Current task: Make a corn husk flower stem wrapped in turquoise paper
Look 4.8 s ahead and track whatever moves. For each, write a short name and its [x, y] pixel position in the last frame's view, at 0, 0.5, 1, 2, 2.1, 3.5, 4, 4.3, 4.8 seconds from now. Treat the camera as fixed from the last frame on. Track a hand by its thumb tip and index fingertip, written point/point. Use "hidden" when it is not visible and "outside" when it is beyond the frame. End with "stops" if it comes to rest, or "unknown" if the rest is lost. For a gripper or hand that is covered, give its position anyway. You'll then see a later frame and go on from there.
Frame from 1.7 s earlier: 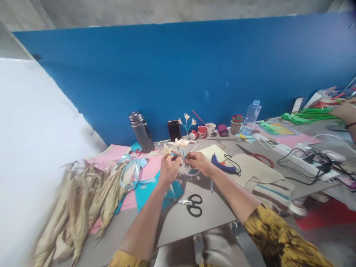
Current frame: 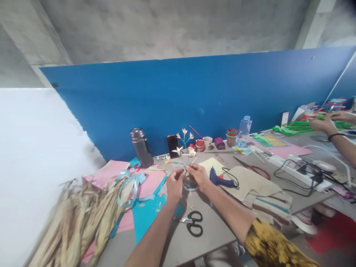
corn husk flower sprig with turquoise stem: [182, 163] [184, 165] [182, 163] [183, 164] [183, 164] [193, 157] [197, 152] [197, 156] [194, 156]
left hand: [186, 173]/[185, 172] [187, 176]/[187, 179] stops
right hand: [185, 167]/[187, 171] [187, 167]/[189, 171] [183, 171]/[185, 173] [184, 171]/[185, 171] [184, 171]/[185, 172] [192, 162]/[193, 166] [198, 155]/[199, 158] [197, 157]/[196, 158] [196, 159]/[195, 159]

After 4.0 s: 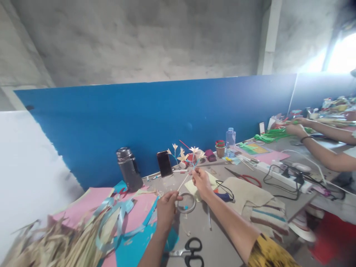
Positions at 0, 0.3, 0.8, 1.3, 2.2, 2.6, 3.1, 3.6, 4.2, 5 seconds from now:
corn husk flower sprig with turquoise stem: [190, 166] [190, 170] [187, 170] [186, 170] [183, 174] [184, 173] [182, 177] [181, 178] [173, 191] [171, 194]
left hand: [178, 192]/[179, 195] [179, 190]/[179, 198] [183, 193]/[183, 196] [176, 196]/[176, 206] [181, 192]/[182, 196] [181, 192]/[179, 197] [181, 192]/[179, 199] [183, 193]/[181, 199] [182, 193]/[179, 201] [162, 196]/[164, 195]
right hand: [191, 169]/[192, 172] [191, 172]/[190, 173] [190, 174]/[189, 174] [188, 175]/[187, 175] [182, 181]/[186, 184] [184, 180]/[185, 185] [185, 186]/[185, 192] [182, 191]/[185, 197] [179, 187]/[179, 194] [180, 189]/[182, 194]

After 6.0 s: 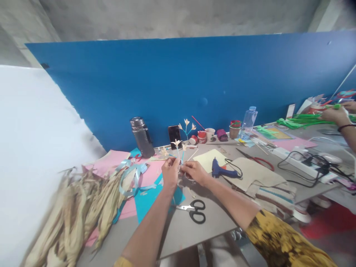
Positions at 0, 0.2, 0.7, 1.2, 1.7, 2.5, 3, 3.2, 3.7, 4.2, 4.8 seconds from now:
corn husk flower sprig with turquoise stem: [178, 156] [178, 157] [179, 155] [181, 156] [181, 158] [183, 158] [181, 157] [180, 157] [185, 153] [189, 150] [189, 151]
left hand: [179, 158]/[178, 163] [179, 159]/[179, 164] [178, 158]/[179, 162] [184, 161]/[182, 167] [184, 159]/[182, 167] [188, 164]/[187, 164] [187, 162]/[183, 167] [185, 161]/[183, 164] [184, 161]/[184, 160] [183, 162]/[183, 170] [187, 162]/[183, 173]
right hand: [180, 167]/[183, 174] [182, 169]/[185, 176] [184, 166]/[185, 172] [186, 160]/[187, 162] [187, 158]/[191, 161] [187, 159]/[189, 161] [187, 159]/[188, 159] [185, 162]/[187, 163] [182, 164]/[185, 165] [186, 159]/[188, 162] [185, 159]/[187, 163]

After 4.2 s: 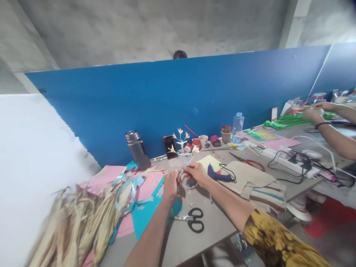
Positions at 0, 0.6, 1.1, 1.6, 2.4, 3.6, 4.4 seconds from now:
corn husk flower sprig with turquoise stem: [184, 159] [184, 160] [182, 162] [183, 162] [183, 162] [182, 163] [179, 165]
right hand: [181, 168]/[184, 171] [181, 168]/[183, 172] [180, 169]/[181, 171] [181, 169]/[181, 171] [180, 170]/[180, 172] [179, 172]/[180, 172] [182, 178]/[183, 182]

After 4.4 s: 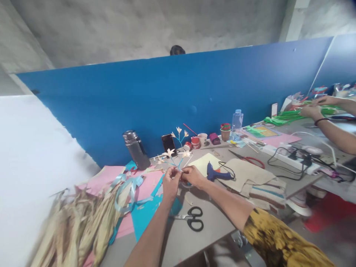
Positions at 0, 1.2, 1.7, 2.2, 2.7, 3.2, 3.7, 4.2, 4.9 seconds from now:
corn husk flower sprig with turquoise stem: [178, 164] [164, 162] [166, 163] [169, 164] [172, 163] [172, 163] [173, 163] [174, 162] [175, 161]
left hand: [180, 171]/[178, 168] [171, 167]/[170, 168] [173, 168]/[172, 169] [175, 170]/[174, 170] [177, 170]/[176, 171] [176, 170]/[176, 171] [176, 170]/[177, 171] [175, 170]/[176, 170] [179, 171]/[181, 173]
right hand: [181, 177]/[182, 180] [182, 166]/[181, 170] [180, 171]/[179, 174] [185, 170]/[185, 174] [180, 171]/[181, 177] [182, 173]/[181, 176] [178, 182]/[178, 184] [177, 179]/[179, 183] [178, 178]/[180, 184]

